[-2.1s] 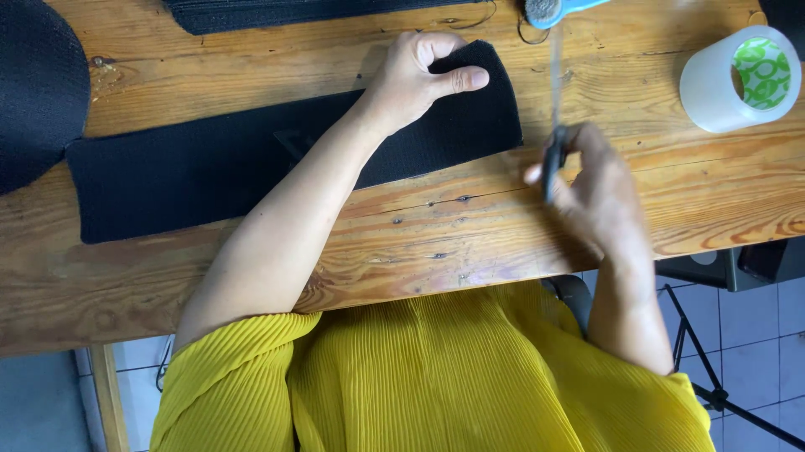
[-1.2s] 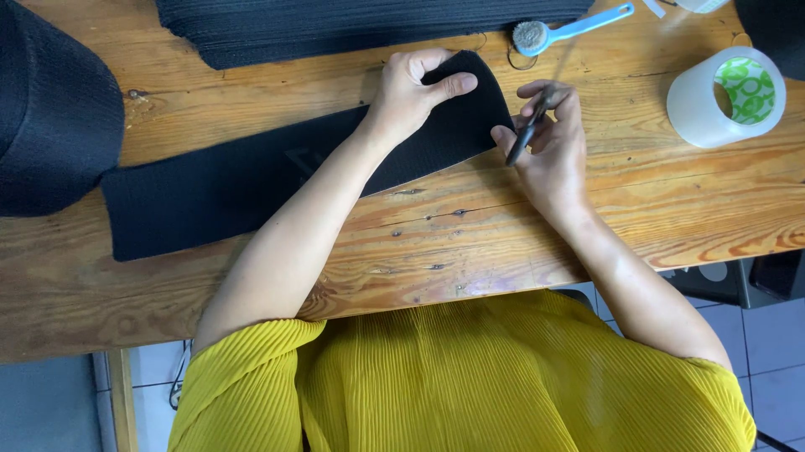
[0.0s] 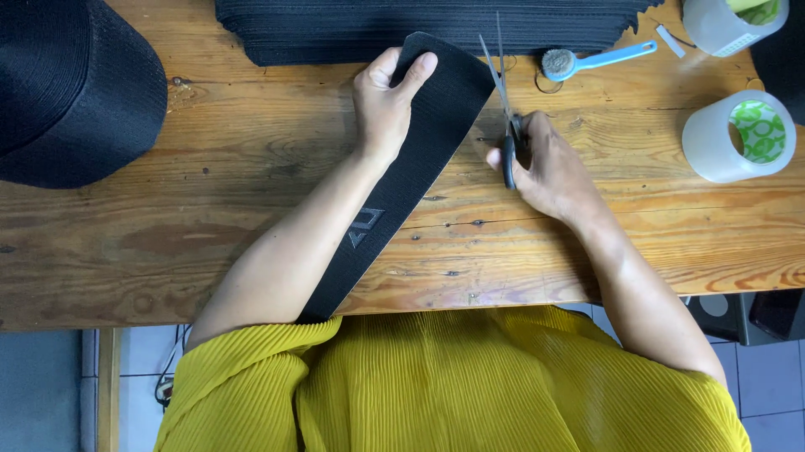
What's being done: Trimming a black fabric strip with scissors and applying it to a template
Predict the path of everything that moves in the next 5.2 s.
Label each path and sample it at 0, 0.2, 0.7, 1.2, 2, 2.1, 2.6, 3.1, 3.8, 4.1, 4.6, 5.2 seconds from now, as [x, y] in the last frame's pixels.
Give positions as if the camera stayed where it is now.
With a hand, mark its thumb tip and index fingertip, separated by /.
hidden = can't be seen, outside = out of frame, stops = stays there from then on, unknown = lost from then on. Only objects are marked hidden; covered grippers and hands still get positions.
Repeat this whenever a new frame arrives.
right hand: [491, 153]/[524, 146] [493, 158]/[523, 148] [490, 156]/[523, 149] [483, 151]/[519, 149] [481, 152]/[514, 155] [482, 153]/[513, 156] [482, 156]/[516, 159] [486, 158]/[518, 164] [483, 150]/[513, 159] [483, 152]/[514, 164] [490, 156]/[521, 166] [498, 159]/[529, 165]

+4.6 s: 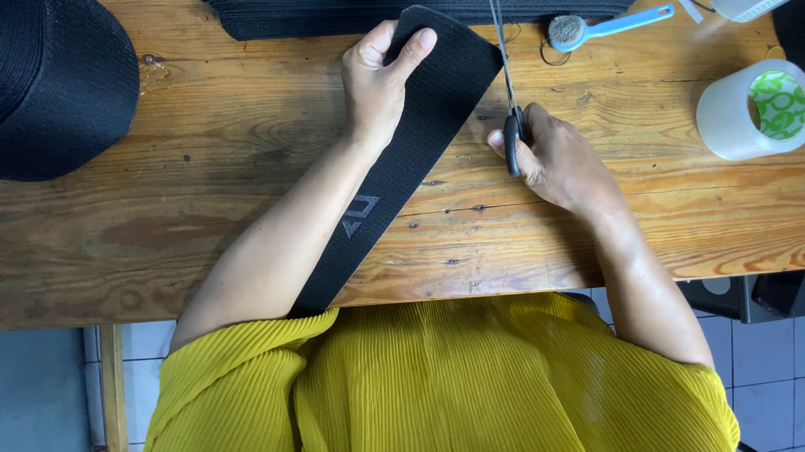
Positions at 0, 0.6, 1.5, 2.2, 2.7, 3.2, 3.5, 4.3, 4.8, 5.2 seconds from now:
black fabric strip: [387, 185] [388, 184] [388, 185] [389, 185] [389, 184] [388, 185] [383, 189] [411, 106] [400, 96] [408, 75]
black-handled scissors: [512, 104] [517, 105] [518, 107] [537, 106] [583, 105] [648, 117] stops
white printed template with logo cutout: hidden hidden hidden hidden hidden hidden hidden [412, 139] [399, 118] [402, 101]
left hand: [430, 34]/[430, 39] [433, 34]/[434, 37] [437, 36]/[437, 40] [443, 42]/[441, 45] [442, 38]/[441, 38] [441, 43]/[440, 40] [443, 43]/[442, 40] [282, 143]/[280, 116] [275, 103]/[270, 58] [253, 73]/[240, 75]
right hand: [492, 136]/[525, 146] [501, 139]/[534, 145] [505, 143]/[541, 151] [526, 140]/[554, 149] [597, 143]/[626, 120] [484, 71]/[494, 31] [461, 68]/[487, 78] [610, 42]/[605, 51] [575, 67]/[570, 53] [583, 79]/[578, 66]

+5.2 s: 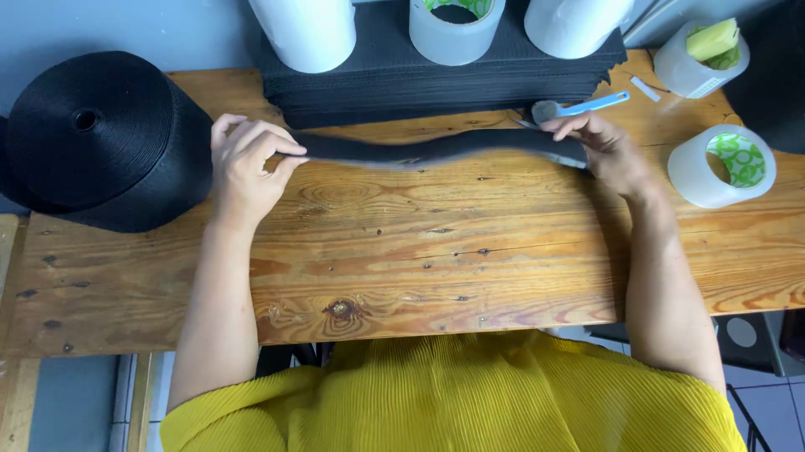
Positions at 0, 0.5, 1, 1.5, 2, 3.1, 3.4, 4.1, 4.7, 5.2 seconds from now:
black fabric strip: [421, 149] [413, 166] [410, 166] [406, 159] [414, 136] [408, 176] [414, 190] [410, 187] [405, 203] [402, 197]
black-handled scissors: [572, 161] [572, 161] [572, 161] [572, 161] [572, 161] [572, 161] [572, 161] [562, 154] [610, 174] [608, 177]
small blue brush: [580, 108] [580, 108] [580, 108] [580, 108] [580, 108] [580, 108] [580, 108] [580, 108] [580, 108] [562, 133]
white printed template with logo cutout: [413, 162] [411, 194] [400, 201] [400, 201] [400, 201] [400, 201] [400, 201] [400, 201] [376, 243] [352, 243]
left hand: [309, 151]/[301, 153] [334, 198]/[331, 166] [351, 210]/[347, 149] [340, 179]/[340, 157] [306, 142]/[301, 141] [323, 204]/[310, 151] [412, 232]/[420, 154] [402, 229]/[426, 162] [414, 195]/[416, 164] [382, 175]/[383, 155]
right hand: [563, 148]/[557, 138] [552, 164]/[548, 156] [513, 197]/[518, 141] [519, 196]/[520, 144] [555, 172]/[546, 119] [535, 210]/[513, 166] [586, 122]/[574, 103] [571, 153]/[570, 140] [625, 154]/[636, 112] [590, 119]/[595, 98]

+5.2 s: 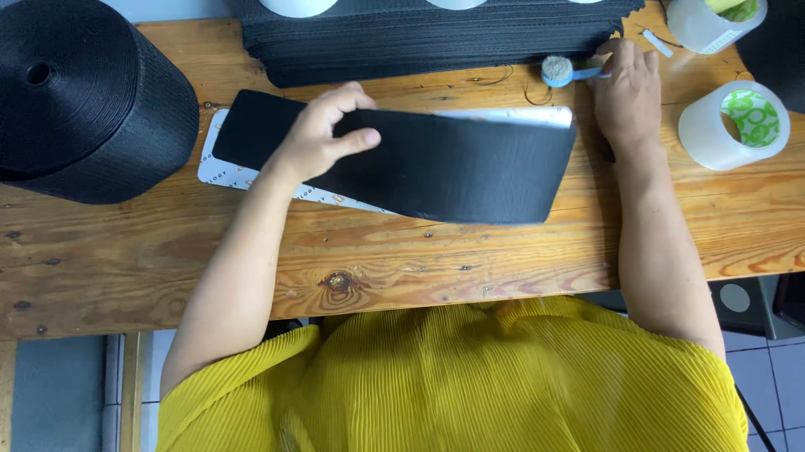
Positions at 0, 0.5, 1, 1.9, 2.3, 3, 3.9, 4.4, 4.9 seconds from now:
black fabric strip: [400, 161] [388, 102] [385, 102] [368, 103] [369, 100] [373, 120] [383, 159] stops
small blue brush: [587, 73] [573, 80] [572, 80] [572, 80] [569, 76] [564, 69] [572, 79] [509, 128] [516, 112]
white printed template with logo cutout: [352, 201] [337, 174] [338, 176] [343, 169] [343, 169] [352, 182] [363, 195] [428, 189] [428, 189]
left hand: [378, 135]/[379, 114] [317, 83]/[317, 69] [322, 88]/[324, 73] [307, 80]/[311, 68] [304, 79]/[311, 73] [325, 90]/[328, 95] [409, 151]/[400, 112] [433, 177]/[426, 123] [428, 188]/[426, 126]
right hand: [596, 77]/[604, 53] [584, 78]/[586, 70] [525, 99]/[512, 90] [569, 83]/[572, 78] [478, 100]/[475, 97] [561, 79]/[560, 68] [563, 84]/[564, 81] [485, 134]/[505, 131] [485, 119]/[509, 130]

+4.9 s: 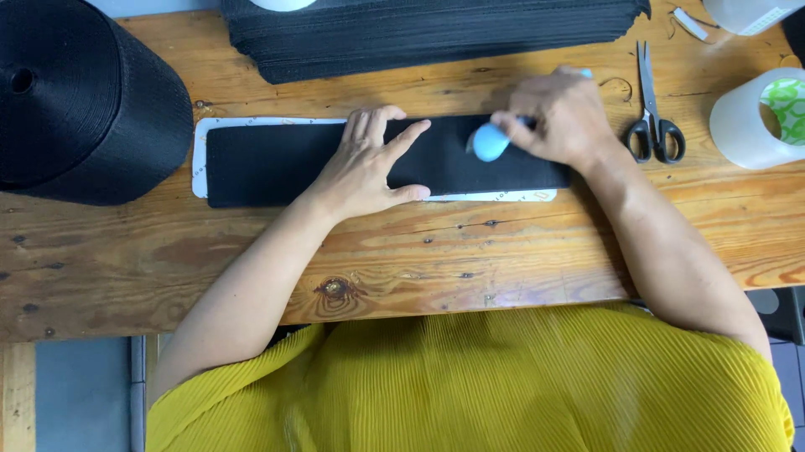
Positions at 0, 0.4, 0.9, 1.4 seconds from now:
small blue brush: [518, 122] [502, 144] [493, 155] [479, 126]
right hand: [492, 117]/[519, 126] [482, 131]/[498, 137] [465, 152]/[493, 162] [460, 135]/[481, 124]

